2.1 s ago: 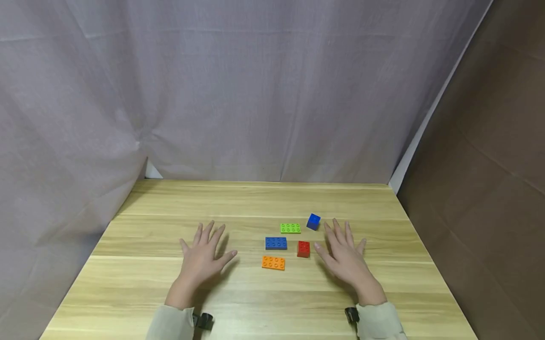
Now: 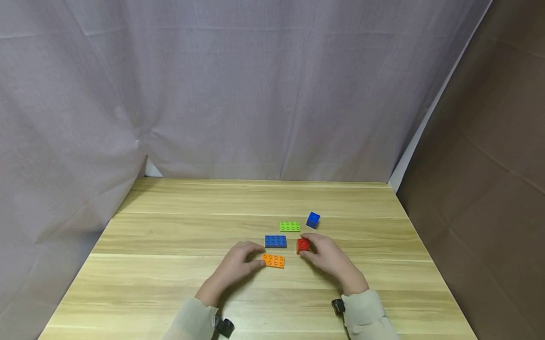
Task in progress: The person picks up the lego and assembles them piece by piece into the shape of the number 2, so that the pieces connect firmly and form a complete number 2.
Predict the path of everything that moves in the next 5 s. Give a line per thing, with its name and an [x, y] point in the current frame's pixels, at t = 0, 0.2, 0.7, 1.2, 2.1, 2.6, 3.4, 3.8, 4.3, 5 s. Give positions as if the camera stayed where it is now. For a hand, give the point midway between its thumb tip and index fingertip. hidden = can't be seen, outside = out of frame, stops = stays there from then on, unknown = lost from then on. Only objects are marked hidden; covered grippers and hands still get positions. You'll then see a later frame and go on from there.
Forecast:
red square lego brick: [303, 246] [303, 246] [302, 247] [302, 245] [294, 243] [286, 244] [271, 255] stops
right hand: [309, 242] [309, 244] [307, 245] [307, 245] [299, 243] [291, 244] [276, 254] stops

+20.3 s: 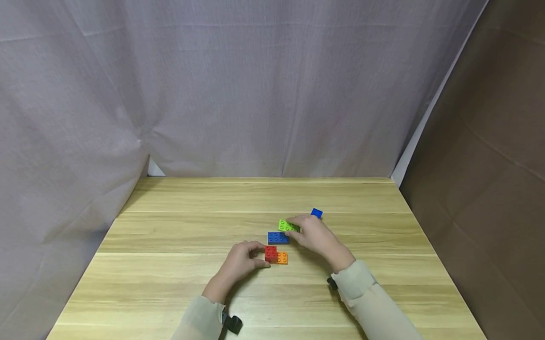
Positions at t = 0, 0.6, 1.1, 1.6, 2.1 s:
lime green lego plate: [288, 227] [286, 230] [284, 234] [282, 239] [278, 245]
right hand: [294, 226] [292, 231] [290, 235] [287, 241] [284, 247]

